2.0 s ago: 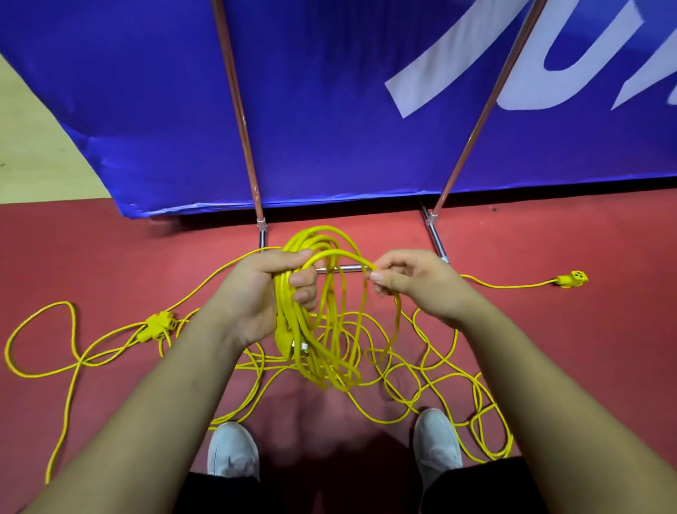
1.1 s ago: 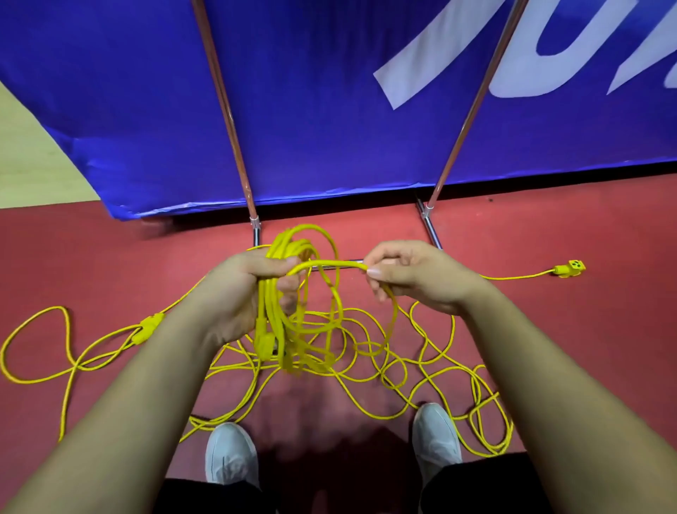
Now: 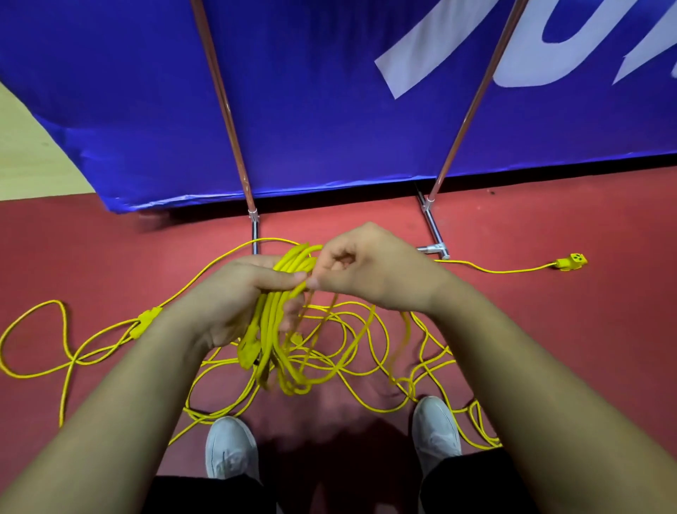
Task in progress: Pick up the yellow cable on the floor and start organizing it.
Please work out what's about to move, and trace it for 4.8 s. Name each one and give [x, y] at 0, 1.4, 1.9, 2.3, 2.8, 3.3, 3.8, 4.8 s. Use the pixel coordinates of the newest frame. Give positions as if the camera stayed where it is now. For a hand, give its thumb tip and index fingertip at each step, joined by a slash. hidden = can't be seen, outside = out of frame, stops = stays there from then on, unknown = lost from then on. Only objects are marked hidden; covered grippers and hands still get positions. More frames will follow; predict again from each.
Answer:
yellow extension cable: [277, 320] [276, 308] [249, 281] [285, 301] [274, 311] [264, 295] [268, 320] [273, 316]
left hand: [312, 286]/[313, 290] [279, 248]/[283, 248] [267, 229]/[280, 231] [307, 270]/[306, 271] [303, 284]/[313, 288] [266, 242]/[265, 242] [293, 283]/[305, 285] [285, 256]/[284, 268]
right hand: [309, 283]/[324, 289] [390, 243]/[392, 243] [360, 279]/[360, 281] [345, 262]/[342, 260] [353, 229]/[353, 235] [361, 286]/[370, 286] [311, 285]/[322, 286] [340, 295]/[357, 296]

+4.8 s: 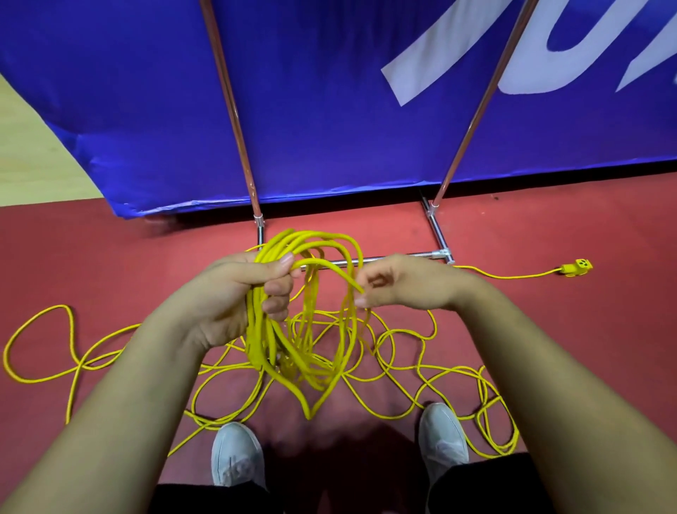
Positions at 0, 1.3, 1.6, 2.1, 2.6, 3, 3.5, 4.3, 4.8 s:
yellow extension cable: [288, 323] [282, 307] [272, 291] [277, 291] [293, 308] [289, 316] [285, 310] [283, 314] [283, 334]
left hand: [302, 264]/[299, 276] [288, 248]/[286, 261] [267, 227]/[279, 231] [305, 254]/[315, 263] [307, 259]/[306, 266] [307, 275]/[320, 279] [296, 256]/[294, 257] [298, 264]/[290, 259] [307, 287]/[320, 296]
right hand: [352, 302]/[369, 303] [370, 286]/[376, 287] [370, 303]/[376, 303] [350, 320]/[365, 324] [373, 272]/[375, 272] [333, 258]/[342, 265] [358, 282]/[363, 285] [370, 299]/[384, 307] [324, 292]/[330, 293]

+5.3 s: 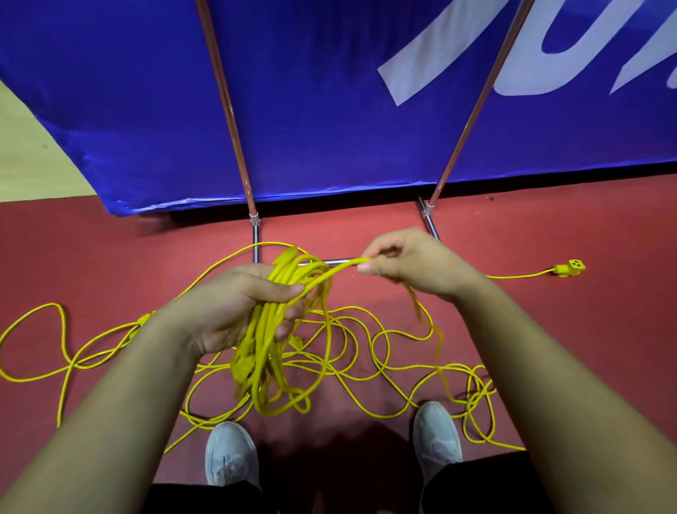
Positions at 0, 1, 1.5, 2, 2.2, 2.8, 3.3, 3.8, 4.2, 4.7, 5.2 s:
yellow extension cable: [269, 331] [282, 326] [270, 300] [267, 292] [291, 303] [273, 314] [283, 321] [294, 341] [286, 323] [274, 333] [282, 319]
left hand: [314, 297]/[312, 298] [303, 274]/[300, 283] [266, 238]/[283, 239] [300, 261]/[311, 260] [322, 286]/[331, 281] [305, 290]/[313, 286] [305, 290]/[326, 288] [321, 330]/[332, 318] [312, 296]/[311, 293] [316, 307]/[313, 297] [302, 276]/[300, 273]
right hand: [359, 270]/[364, 273] [349, 264]/[355, 272] [372, 291]/[378, 294] [350, 329]/[367, 337] [342, 261]/[346, 281] [367, 236]/[367, 246] [366, 244]/[377, 255] [346, 237]/[352, 244] [314, 271]/[320, 270] [348, 243]/[344, 247] [353, 288]/[360, 291]

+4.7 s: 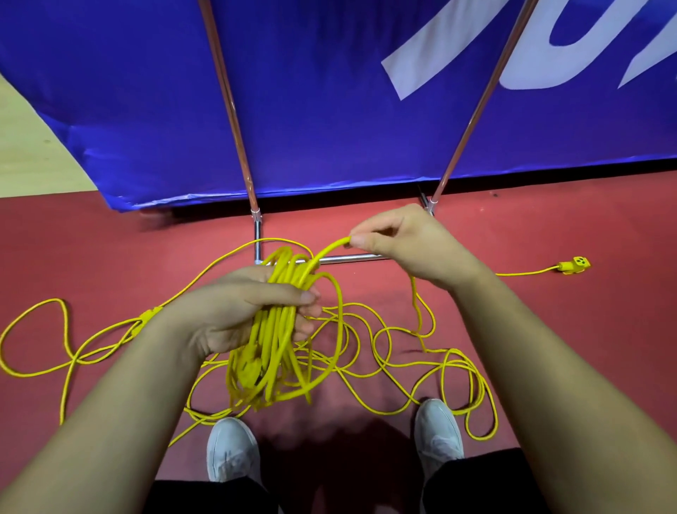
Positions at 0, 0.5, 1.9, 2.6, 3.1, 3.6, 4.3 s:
yellow extension cable: [275, 331] [283, 316] [281, 312] [272, 276] [248, 279] [291, 298] [286, 316]
left hand: [318, 305]/[315, 294] [303, 273]/[302, 269] [300, 272]/[304, 272] [248, 202]/[276, 202] [274, 240]/[287, 231] [312, 263]/[315, 264] [308, 254]/[318, 284]
right hand: [351, 239]/[347, 244] [356, 285]/[362, 288] [345, 259]/[343, 256] [377, 302]/[388, 305] [346, 279]/[356, 292] [367, 305]/[381, 306] [332, 255]/[335, 262]

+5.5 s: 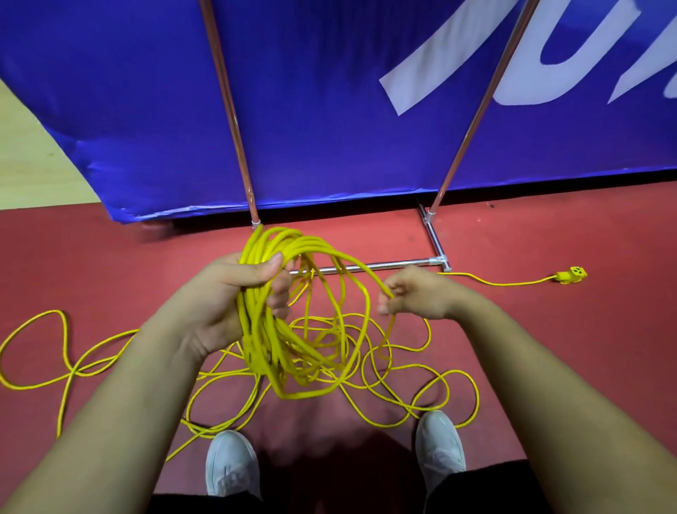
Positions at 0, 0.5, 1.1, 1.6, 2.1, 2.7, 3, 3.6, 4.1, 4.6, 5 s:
yellow extension cable: [281, 320] [273, 325] [272, 296] [249, 281] [287, 324] [284, 333] [265, 311] [279, 325] [276, 332] [273, 321] [266, 327]
left hand: [290, 267]/[294, 270] [302, 289]/[313, 287] [256, 233]/[263, 242] [263, 234]/[286, 231] [302, 261]/[305, 268] [309, 288]/[312, 296] [292, 278]/[292, 280] [298, 281]/[301, 280] [292, 278]/[307, 299] [296, 276]/[295, 281] [303, 291]/[308, 298]
right hand: [379, 310]/[387, 310] [357, 249]/[350, 248] [372, 305]/[381, 311] [352, 318]/[356, 323] [361, 290]/[370, 296] [319, 291]/[335, 297] [369, 274]/[372, 281] [352, 300]/[365, 310] [342, 262]/[341, 263] [358, 304]/[382, 305] [347, 261]/[346, 261]

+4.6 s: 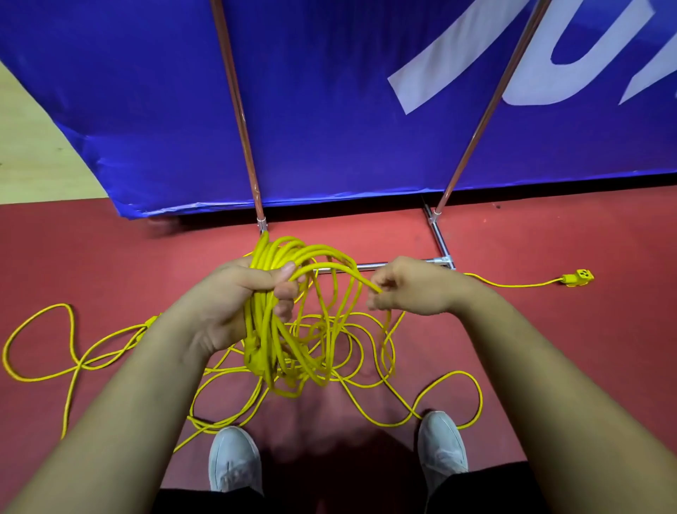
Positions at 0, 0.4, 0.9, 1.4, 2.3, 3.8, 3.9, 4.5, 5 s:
yellow extension cable: [279, 318] [272, 325] [280, 320] [258, 282] [286, 313] [285, 314] [278, 309] [289, 331] [277, 326]
left hand: [304, 274]/[303, 279] [311, 289]/[315, 296] [296, 261]/[295, 274] [250, 218]/[271, 217] [309, 282]/[315, 282] [300, 266]/[292, 260] [292, 268]/[293, 264] [327, 302]/[322, 300] [302, 275]/[306, 282]
right hand: [364, 303]/[388, 304] [354, 259]/[353, 260] [374, 288]/[380, 289] [369, 282]/[378, 283] [389, 270]/[392, 274] [380, 314]/[397, 316] [386, 303]/[394, 305] [337, 284]/[343, 282] [380, 255]/[391, 258]

